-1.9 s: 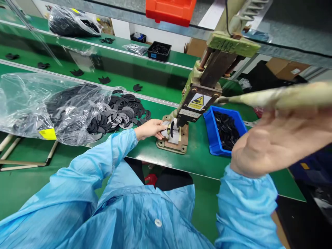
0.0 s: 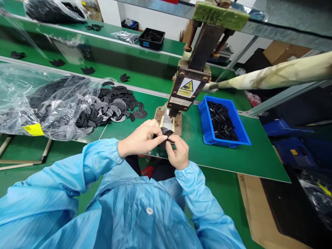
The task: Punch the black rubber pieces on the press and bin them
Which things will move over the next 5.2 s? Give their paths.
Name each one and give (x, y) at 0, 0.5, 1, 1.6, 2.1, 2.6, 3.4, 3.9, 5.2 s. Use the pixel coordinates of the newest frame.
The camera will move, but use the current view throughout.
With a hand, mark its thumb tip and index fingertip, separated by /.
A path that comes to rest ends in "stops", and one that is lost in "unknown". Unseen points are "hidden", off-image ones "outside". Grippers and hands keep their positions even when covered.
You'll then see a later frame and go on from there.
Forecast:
black rubber crescent assembly: (166, 136) (165, 139) (158, 81) (153, 82) stops
small black plastic clip: hidden hidden hidden hidden hidden hidden (218, 129) (216, 130) (170, 138)
left hand: (167, 138)/(158, 143) (165, 135)/(158, 136) (158, 88)/(154, 90) (136, 93)/(128, 88) (144, 109)/(141, 103) (149, 132)/(152, 125) (147, 127)/(148, 123) (146, 124)/(147, 121) (163, 138)/(164, 136)
right hand: (167, 144)/(166, 140) (168, 144)/(167, 140) (188, 142)/(187, 139) (186, 141)/(184, 139) (186, 142)/(185, 140) (223, 130)/(225, 128) (214, 131)/(216, 130) (214, 132)/(218, 131) (181, 142)/(181, 136)

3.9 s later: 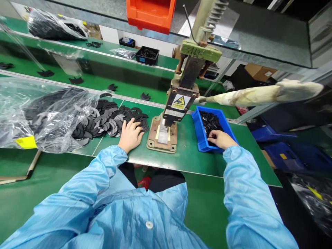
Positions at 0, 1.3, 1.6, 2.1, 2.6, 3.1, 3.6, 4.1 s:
tape-wrapped press lever: (257, 95) (257, 95) (257, 96) (211, 126) (206, 132) (203, 126) stops
small black plastic clip: (210, 138) (166, 147) (163, 128) (165, 129) stops
left hand: (143, 134)/(144, 131) (160, 147)/(161, 145) (157, 128)/(159, 128) (159, 130)/(162, 130) (188, 192)/(190, 192) (173, 182)/(178, 177) (139, 111)/(141, 106) (141, 105)/(142, 104)
right hand: (207, 139)/(211, 139) (177, 150)/(177, 145) (259, 119)/(261, 87) (204, 148)/(210, 153) (192, 156)/(196, 162) stops

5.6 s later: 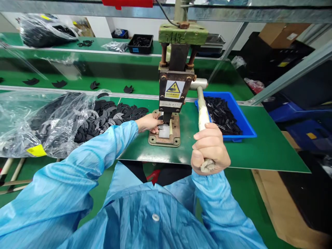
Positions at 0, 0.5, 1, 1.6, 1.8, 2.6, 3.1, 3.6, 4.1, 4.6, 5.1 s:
tape-wrapped press lever: (204, 118) (202, 116) (203, 115) (202, 116) (201, 116) (201, 116) (201, 116) (200, 115) (265, 64) stops
small black plastic clip: (165, 122) (165, 122) (165, 122) (165, 122) (165, 122) (165, 122) (165, 122) (165, 122) (151, 133) (155, 151) (150, 151)
black rubber crescent: (160, 122) (163, 122) (164, 124) (164, 124) (164, 124) (164, 124) (164, 124) (164, 124) (153, 133) (155, 151) (147, 150)
black rubber crescent: hidden hidden (143, 108) (142, 113) (146, 119) (155, 120) (156, 120) (156, 122) (137, 136) (138, 153) (137, 154)
left hand: (167, 123)/(162, 123) (159, 125)/(158, 124) (144, 111)/(144, 108) (143, 114)/(145, 112) (150, 122)/(148, 122) (162, 121)/(157, 120) (162, 122)/(156, 121) (163, 122)/(156, 123) (150, 129)/(144, 131) (153, 148)/(147, 148) (150, 143)/(146, 139)
right hand: (193, 149)/(196, 155) (192, 148)/(196, 154) (195, 149)/(197, 154) (192, 147)/(197, 154) (192, 147)/(197, 153) (193, 147)/(197, 154) (193, 148)/(199, 154) (196, 148)/(200, 155) (183, 125)/(192, 109) (155, 150)/(156, 150) (154, 152)/(152, 149)

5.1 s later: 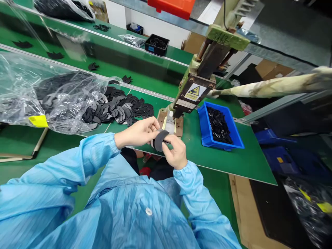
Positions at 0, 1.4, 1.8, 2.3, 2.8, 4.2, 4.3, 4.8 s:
tape-wrapped press lever: (272, 86) (272, 86) (272, 86) (272, 86) (272, 86) (278, 89) (287, 89) (217, 119)
small black plastic clip: (163, 140) (157, 115) (161, 83) stops
black rubber crescent: (161, 140) (157, 115) (161, 83) stops
black rubber crescent: (157, 139) (157, 116) (161, 83) stops
left hand: (164, 133)/(159, 130) (160, 111)/(153, 115) (158, 88)/(156, 88) (153, 130)/(155, 127) (151, 136)/(151, 134) (165, 120)/(167, 120) (166, 120)/(168, 121) (167, 122)/(170, 123)
right hand: (163, 144)/(162, 140) (189, 142)/(190, 135) (190, 144)/(188, 140) (203, 140)/(201, 138) unknown

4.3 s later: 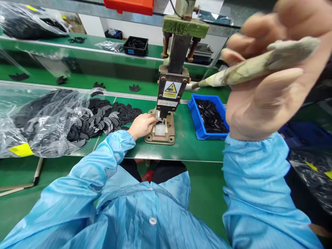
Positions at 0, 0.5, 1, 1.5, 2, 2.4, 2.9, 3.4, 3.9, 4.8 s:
tape-wrapped press lever: (252, 68) (198, 112) stops
black rubber crescent: hidden hidden (133, 106) (139, 105) (147, 116) (154, 121) (154, 120) (156, 122) (157, 120) (159, 122)
left hand: (154, 122)/(157, 122) (156, 123)/(160, 123) (135, 110)/(135, 105) (137, 106)/(138, 105) (149, 118)/(145, 119) (159, 121)/(151, 120) (158, 120)/(155, 118) (161, 120)/(159, 119) (162, 123)/(159, 121) (141, 127)/(138, 122)
right hand: (286, 76)/(276, 6) (191, 140)/(194, 143) stops

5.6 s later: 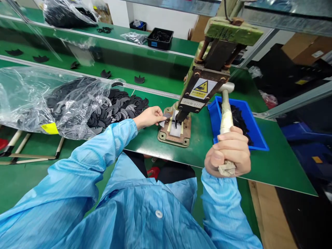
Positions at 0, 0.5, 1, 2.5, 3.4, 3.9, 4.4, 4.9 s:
tape-wrapped press lever: (227, 120) (226, 120) (226, 119) outside stops
small black plastic clip: (177, 121) (177, 121) (177, 121) (175, 141) (166, 84) (164, 78) stops
black rubber crescent: (176, 122) (176, 122) (176, 122) (173, 142) (166, 84) (164, 78) stops
black rubber crescent: (162, 120) (170, 118) (170, 119) (170, 143) (166, 83) (164, 78) stops
left hand: (168, 118)/(161, 117) (174, 119)/(168, 119) (174, 121)/(168, 118) (175, 137)/(163, 141) (166, 87)/(163, 88) (152, 112)/(157, 115) (154, 137)/(156, 131) (153, 133)/(153, 130)
right hand: (213, 149)/(218, 154) (214, 151)/(218, 156) (215, 152)/(218, 156) (175, 145)/(175, 143) (195, 147)/(194, 146) (197, 148)/(192, 149) (238, 133)/(239, 131) (233, 124)/(238, 123)

